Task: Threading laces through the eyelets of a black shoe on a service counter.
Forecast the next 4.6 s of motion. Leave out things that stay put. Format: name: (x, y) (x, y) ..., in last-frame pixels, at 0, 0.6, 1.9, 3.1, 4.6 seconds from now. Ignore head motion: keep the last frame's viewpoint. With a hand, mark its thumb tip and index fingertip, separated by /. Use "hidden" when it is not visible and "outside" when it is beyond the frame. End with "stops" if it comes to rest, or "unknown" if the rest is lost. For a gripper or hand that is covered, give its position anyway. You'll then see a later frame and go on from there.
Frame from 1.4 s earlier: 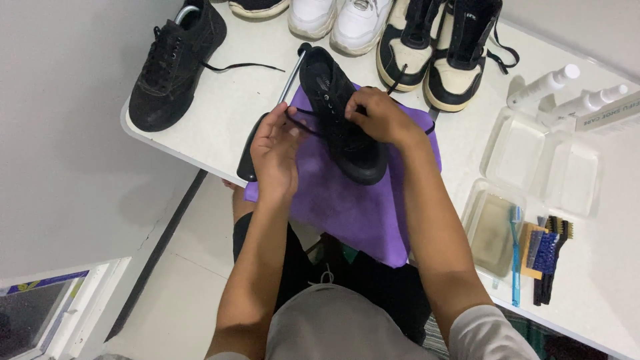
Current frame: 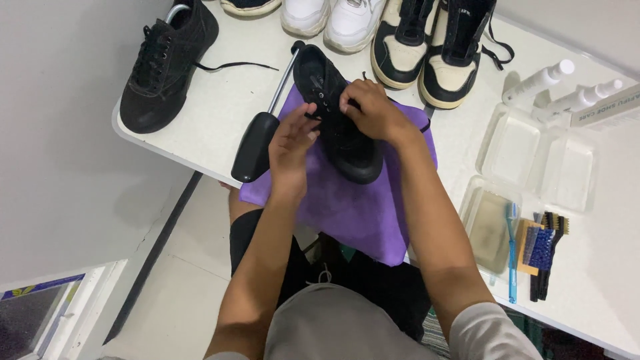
black shoelace: (335, 114) (373, 92) (336, 108) (332, 117) (330, 114)
left hand: (317, 134)/(306, 105) (326, 138)/(320, 119) (324, 117)/(324, 113) stops
right hand: (342, 110)/(344, 108) (407, 60)/(402, 59) (343, 107)/(337, 102) (330, 116)/(329, 113) (328, 114)/(331, 107)

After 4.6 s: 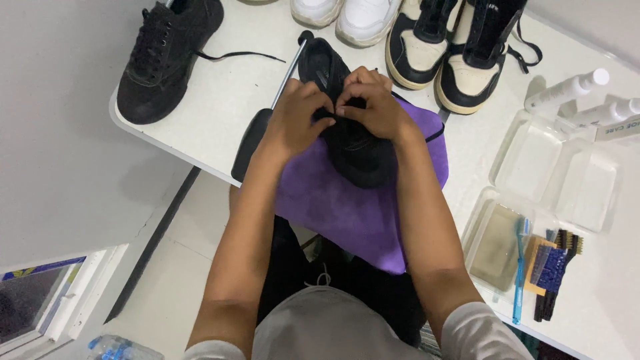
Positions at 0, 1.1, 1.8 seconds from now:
black shoelace: (338, 115) (340, 119) (351, 111)
left hand: (334, 121)/(329, 114) (337, 128)/(334, 127) (347, 120)/(340, 116)
right hand: (336, 114)/(340, 108) (334, 115)/(344, 98) (356, 100)/(358, 97)

